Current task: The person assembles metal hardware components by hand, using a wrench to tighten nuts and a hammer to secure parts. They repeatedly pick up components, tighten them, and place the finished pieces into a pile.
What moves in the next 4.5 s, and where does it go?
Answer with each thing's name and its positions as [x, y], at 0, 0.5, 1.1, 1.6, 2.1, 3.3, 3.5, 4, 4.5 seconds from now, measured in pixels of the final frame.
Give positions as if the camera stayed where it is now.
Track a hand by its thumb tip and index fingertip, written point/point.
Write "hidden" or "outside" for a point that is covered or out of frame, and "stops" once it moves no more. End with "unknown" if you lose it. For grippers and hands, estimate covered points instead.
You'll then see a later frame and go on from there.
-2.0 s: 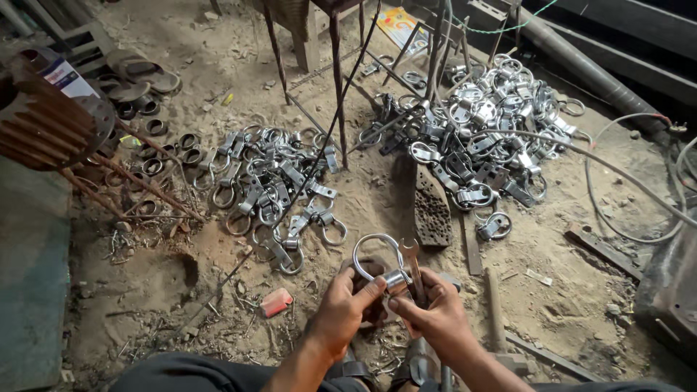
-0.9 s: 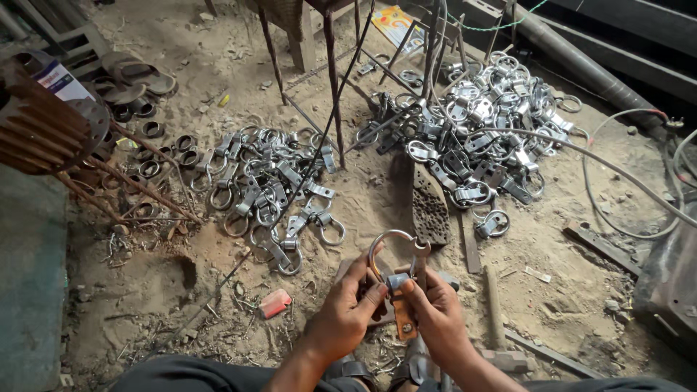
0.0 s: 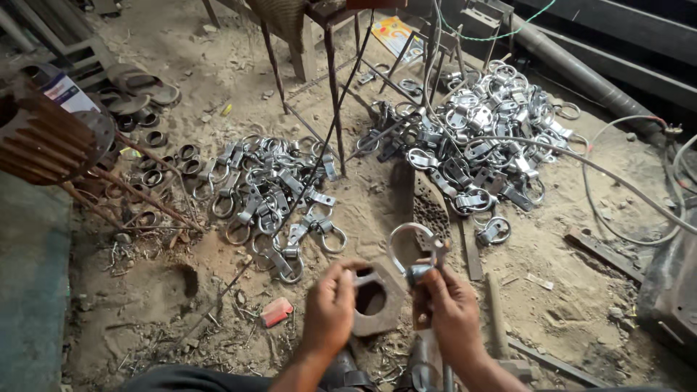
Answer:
chrome ring shackle: [412, 245] [394, 260] [384, 273] [386, 272] [381, 291] [397, 348] stops
chrome bracket with bushing: [419, 283] [407, 295] [400, 301] [400, 301] [405, 305] [433, 268] [351, 323] [336, 290] [307, 284]
small open-ended wrench: [439, 259] [423, 267] [411, 276] [413, 271] [413, 272] [353, 291] [344, 295] [329, 297] [315, 300]
metal-handled hammer: [447, 293] [447, 293] [447, 293] [447, 293] [447, 293] [447, 293] [447, 293] [447, 293] [438, 326]
steel bolt: [360, 272] [349, 262] [343, 262] [347, 279] [357, 288] [366, 319] hidden hidden hidden
left hand: [351, 270]/[365, 263] [349, 271]/[359, 264] [350, 273]/[354, 261] [371, 298]/[367, 278] [373, 286]/[365, 280] [365, 281]/[378, 288] [364, 293]/[363, 312] [363, 284]/[356, 290] [320, 278]/[306, 271]
right hand: [430, 274]/[416, 277] [417, 283]/[405, 294] [407, 288]/[400, 306] [410, 286]/[401, 302] [411, 286]/[398, 294] [437, 265]/[424, 272] [389, 303]/[391, 281] [537, 231]/[536, 225] [420, 329]/[430, 292]

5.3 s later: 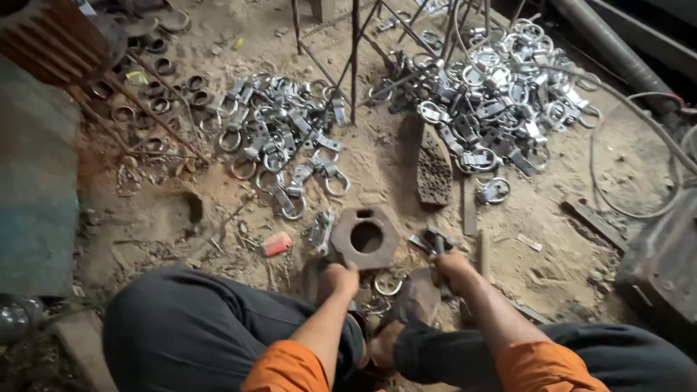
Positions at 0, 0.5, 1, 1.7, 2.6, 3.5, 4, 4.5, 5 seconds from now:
chrome ring shackle: [388, 283] [392, 283] [398, 281] [371, 233] [371, 228] [368, 232] [353, 234] [355, 233] [364, 229]
metal-handled hammer: [441, 259] [463, 258] [451, 241] [464, 219] [418, 221] [422, 247] [395, 265] [596, 208] [627, 253]
left hand: [357, 257]/[345, 268] [402, 292]/[402, 292] [406, 288]/[408, 278] [385, 221]/[377, 228] [383, 217]/[377, 221] [373, 224]/[370, 219] [348, 227]/[352, 227] [371, 242]/[365, 233] [368, 221]/[363, 218]
right hand: [419, 248]/[423, 254] [426, 239]/[429, 242] [415, 229]/[420, 233] [431, 233]/[457, 201] [406, 250]/[413, 222] [415, 261]/[417, 243] [398, 280]/[402, 269] [561, 206]/[549, 206] [624, 227]/[599, 235]

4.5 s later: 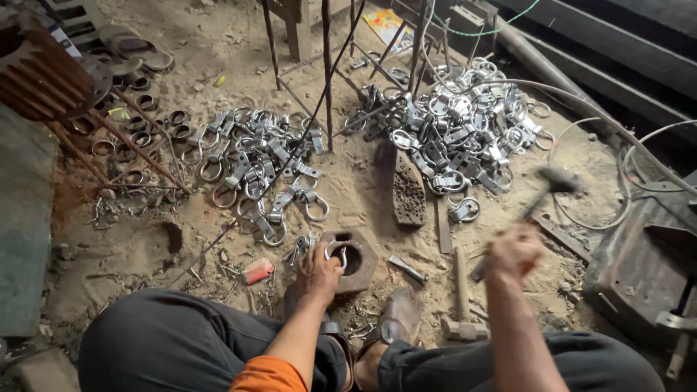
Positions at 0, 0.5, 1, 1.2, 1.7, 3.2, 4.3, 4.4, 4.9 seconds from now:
chrome ring shackle: [337, 256] [347, 252] [354, 252] [348, 258] [348, 255] [336, 261] [339, 267] [341, 268] [350, 255]
metal-handled hammer: [525, 216] [553, 255] [388, 260] [380, 261] [388, 264] [390, 268] hidden hidden [624, 260]
left hand: [351, 263]/[345, 254] [347, 243]/[343, 240] [350, 252]/[348, 250] [350, 253]/[348, 253] [351, 252]/[345, 246] [329, 244]/[331, 241] [329, 271]/[331, 271] [330, 271]/[332, 272] [353, 245]/[351, 242]
right hand: [517, 220]/[508, 222] [573, 238]/[553, 245] [390, 281]/[394, 281] [380, 283]/[387, 282] [383, 284]/[394, 289] [382, 274]/[389, 289] [652, 265]/[644, 261] [653, 268]/[647, 264] [650, 270]/[645, 266]

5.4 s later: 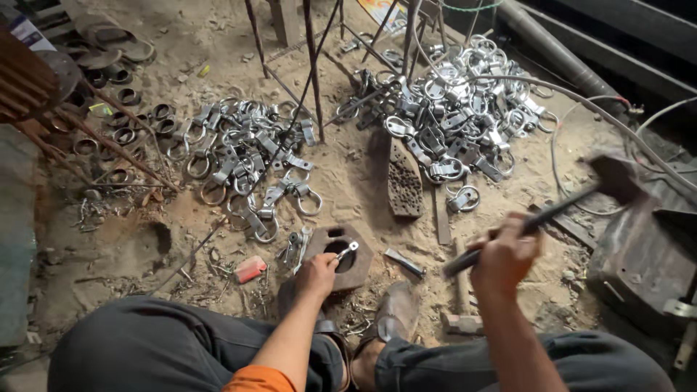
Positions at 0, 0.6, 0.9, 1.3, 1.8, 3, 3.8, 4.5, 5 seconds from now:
chrome ring shackle: [345, 253] [343, 253] [338, 262] [341, 252] [338, 258] [413, 224] [389, 221] stops
metal-handled hammer: [550, 213] [404, 245] [369, 272] [415, 217] [391, 271] stops
left hand: [344, 251]/[343, 247] [343, 249]/[338, 246] [342, 249]/[339, 251] [342, 249]/[339, 250] [338, 244]/[333, 247] [316, 230]/[316, 225] [279, 235]/[279, 234] [266, 210]/[266, 215] [268, 232]/[271, 231]
right hand: [512, 219]/[513, 217] [396, 266]/[401, 265] [374, 288]/[382, 286] [406, 256]/[408, 258] [389, 285]/[396, 286] [424, 218]/[414, 230] [390, 224]/[382, 229] stops

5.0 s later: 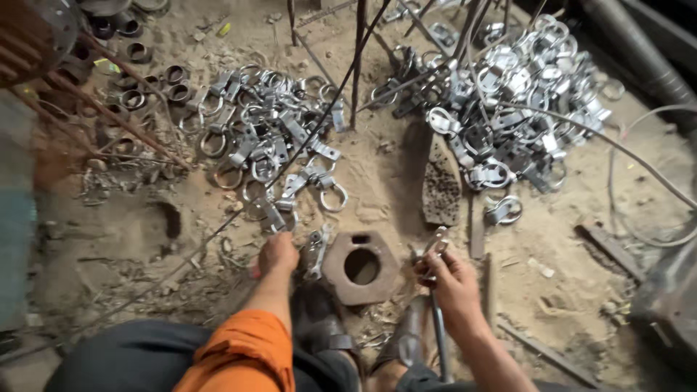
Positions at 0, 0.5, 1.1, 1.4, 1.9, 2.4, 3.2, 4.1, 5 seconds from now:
chrome ring shackle: [433, 250] [432, 252] [432, 254] [429, 252] [427, 251] [427, 250] [426, 250] [423, 250] [435, 267]
chrome bracket with bushing: [314, 249] [314, 249] [314, 249] [314, 249] [314, 249] [314, 249] [314, 249] [312, 239] [383, 267]
left hand: [292, 238]/[294, 236] [291, 246]/[294, 244] [306, 225]/[312, 225] [328, 234]/[308, 227] [321, 222]/[317, 216] [316, 215]/[315, 221] [323, 206]/[311, 204] [320, 243]/[302, 240] [380, 289]/[379, 304]
right hand: [431, 254]/[422, 258] [430, 256]/[420, 259] [430, 258]/[421, 262] [426, 257]/[416, 261] [423, 259]/[414, 266] [423, 259]/[413, 261] [422, 257]/[413, 260] [416, 265]/[411, 262] [441, 306]/[433, 287]

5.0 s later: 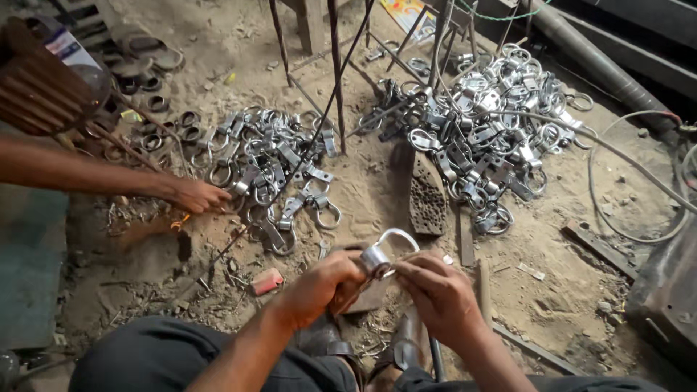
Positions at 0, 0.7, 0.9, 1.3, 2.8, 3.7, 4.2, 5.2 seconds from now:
chrome ring shackle: [397, 248] [384, 239] [386, 240] [391, 253] [342, 222] [394, 252] [387, 258] [381, 260]
chrome bracket with bushing: [370, 267] [366, 266] [367, 271] [371, 286] [333, 255] [378, 280] [371, 283] [366, 290]
left hand: [355, 270]/[356, 283] [363, 244]/[362, 274] [363, 250]/[366, 273] [357, 261]/[376, 287] [328, 248]/[332, 246] [390, 283]/[392, 276] [396, 302]/[384, 280] [356, 256]/[377, 273]
right hand: [403, 278]/[396, 263] [387, 272]/[376, 260] [388, 275]/[379, 262] [387, 277]/[386, 268] [384, 272]/[380, 263] [411, 250]/[403, 264] [400, 256]/[397, 267] [411, 254]/[390, 269]

